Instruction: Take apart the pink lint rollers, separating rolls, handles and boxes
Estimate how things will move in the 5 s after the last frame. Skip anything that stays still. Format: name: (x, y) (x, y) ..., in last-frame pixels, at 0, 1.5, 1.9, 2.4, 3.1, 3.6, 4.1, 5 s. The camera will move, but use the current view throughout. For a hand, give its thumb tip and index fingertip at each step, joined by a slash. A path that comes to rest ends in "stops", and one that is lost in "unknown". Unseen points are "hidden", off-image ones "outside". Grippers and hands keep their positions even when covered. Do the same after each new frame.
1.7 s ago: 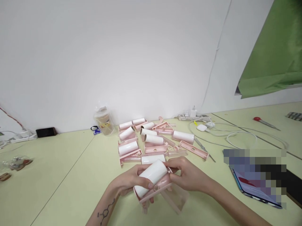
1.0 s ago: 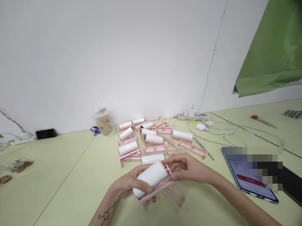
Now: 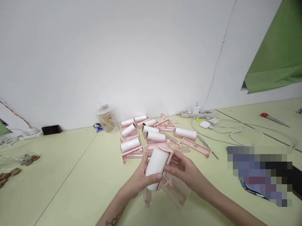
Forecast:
white lint roll: (156, 167) (164, 182) (164, 185) (165, 183) (118, 176) (123, 172) (127, 170) (125, 170)
pink roller holder: (166, 166) (167, 173) (166, 175) (166, 175) (116, 168) (121, 165) (124, 164) (123, 162)
translucent roller cover: (176, 191) (170, 189) (171, 190) (167, 187) (119, 179) (124, 175) (127, 173) (126, 173)
white lint roll: (130, 145) (130, 145) (130, 145) (130, 145) (130, 145) (127, 146) (130, 139) (178, 176)
translucent roller cover: (131, 149) (131, 149) (131, 149) (131, 149) (131, 149) (128, 150) (130, 144) (169, 169)
left hand: (160, 172)/(158, 154) (164, 201)/(159, 172) (166, 199)/(161, 174) (164, 191)/(159, 167) (113, 175)/(107, 161) (116, 174)/(112, 163) (119, 174)/(112, 159) (168, 163)/(161, 152)
right hand: (166, 167)/(161, 153) (167, 178)/(159, 170) (166, 181)/(157, 173) (171, 175)/(163, 160) (143, 148)/(139, 144) (128, 145)/(127, 141) (131, 144)/(128, 135) (177, 158)/(162, 164)

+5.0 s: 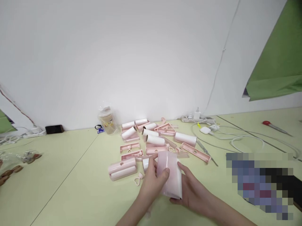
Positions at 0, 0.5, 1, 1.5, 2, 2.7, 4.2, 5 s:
white lint roll: (176, 181) (181, 174) (184, 171) (197, 161) (188, 178) (180, 173) (162, 158) (167, 159)
translucent roller cover: (168, 173) (164, 169) (167, 159) (174, 181) (172, 178) stops
round pink end cap: hidden (174, 169) (180, 164) (188, 155) (175, 178) (167, 170) (145, 158) (151, 164)
round pink end cap: hidden hidden hidden (181, 153) hidden hidden (192, 156) (182, 153)
left hand: (166, 168)/(159, 156) (164, 168)/(158, 154) (168, 161)/(159, 143) (168, 195)/(167, 170) (174, 193)/(174, 167) (167, 180)/(164, 160) (152, 161)/(149, 153) (159, 166)/(152, 161)
right hand: (176, 162)/(160, 169) (175, 167)/(169, 167) (181, 161)/(177, 162) (191, 154)/(188, 153) (176, 180)/(175, 177) (184, 173)/(175, 160) (191, 160)/(189, 153) (183, 165)/(181, 148)

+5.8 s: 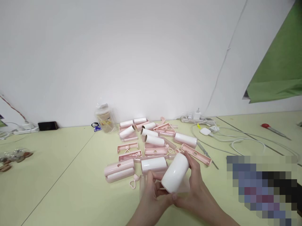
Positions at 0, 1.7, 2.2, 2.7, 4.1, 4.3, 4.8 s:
white lint roll: (175, 173) (156, 171) (166, 180) (168, 182) (163, 190) (162, 183) (172, 182)
pink roller holder: (197, 155) (178, 166) (177, 177) (180, 179) (175, 195) (176, 183) (182, 179)
round pink end cap: (183, 155) hidden hidden hidden (170, 175) (166, 167) hidden
left hand: (179, 193)/(164, 183) (152, 153)/(149, 154) (165, 160)/(158, 157) (180, 194)/(171, 170) (176, 201)/(175, 172) (174, 186)/(169, 163) (179, 189)/(163, 157)
right hand: (174, 189)/(186, 153) (182, 169)/(172, 159) (180, 180)/(174, 165) (182, 184)/(172, 166) (184, 197)/(172, 175) (179, 186)/(172, 177) (183, 178)/(178, 162)

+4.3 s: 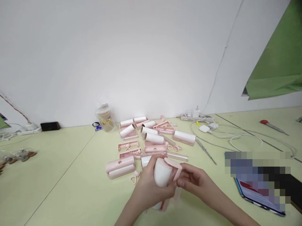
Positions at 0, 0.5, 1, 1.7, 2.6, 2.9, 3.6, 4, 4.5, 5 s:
white lint roll: (161, 178) (170, 176) (180, 189) (172, 195) (120, 197) (106, 197) (118, 182) stops
translucent roller cover: (176, 198) (176, 198) (183, 198) (177, 199) (121, 202) (107, 203) (119, 187) stops
pink roller holder: (174, 177) (180, 173) (181, 177) (179, 186) (120, 189) (103, 189) (117, 175) stops
white lint roll: (148, 161) (148, 161) (148, 161) (148, 161) (148, 161) (154, 162) (173, 175) (170, 174) (172, 175) (178, 162)
translucent roller cover: (151, 168) (151, 168) (151, 168) (151, 168) (151, 168) (155, 168) (171, 181) (161, 174) (163, 182) (161, 172)
left hand: (172, 180)/(167, 158) (176, 181)/(162, 153) (174, 208)/(165, 165) (172, 210)/(170, 172) unknown
right hand: (177, 179)/(170, 171) (180, 171)/(176, 157) (183, 184)/(175, 169) (179, 192)/(171, 184) (179, 174)/(172, 170) (168, 170)/(163, 159) (178, 183)/(171, 168) (169, 177)/(164, 161) (173, 168)/(170, 162) (176, 165)/(175, 148)

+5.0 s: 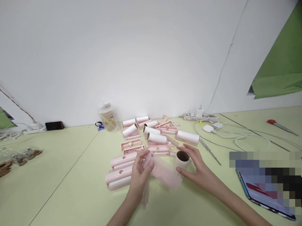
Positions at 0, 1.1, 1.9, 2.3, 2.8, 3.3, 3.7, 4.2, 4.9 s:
white lint roll: (182, 162) (182, 163) (182, 163) (180, 166) (177, 155) (181, 160) (182, 161) (183, 161) (190, 170)
translucent roller cover: (165, 172) (166, 191) (182, 189) stops
round pink end cap: hidden hidden hidden hidden (171, 147) (170, 151) (170, 152) (173, 153) hidden
round pink end cap: hidden hidden hidden hidden (202, 157) (193, 170) (193, 171) (194, 170) (190, 175)
left hand: (151, 161)/(148, 152) (149, 161)/(148, 167) (174, 202)/(170, 181) (181, 179)/(167, 150) (180, 156)/(176, 140) (180, 158)/(172, 140) (179, 161)/(173, 143) (181, 163)/(176, 144) (190, 181)/(185, 153)
right hand: (180, 165)/(179, 148) (172, 183)/(170, 184) (191, 152)/(186, 147) (186, 164)/(176, 156) (202, 143)/(195, 141) (189, 149)/(180, 147) (190, 151)/(180, 145) (193, 150)/(182, 145) (201, 162)/(187, 146)

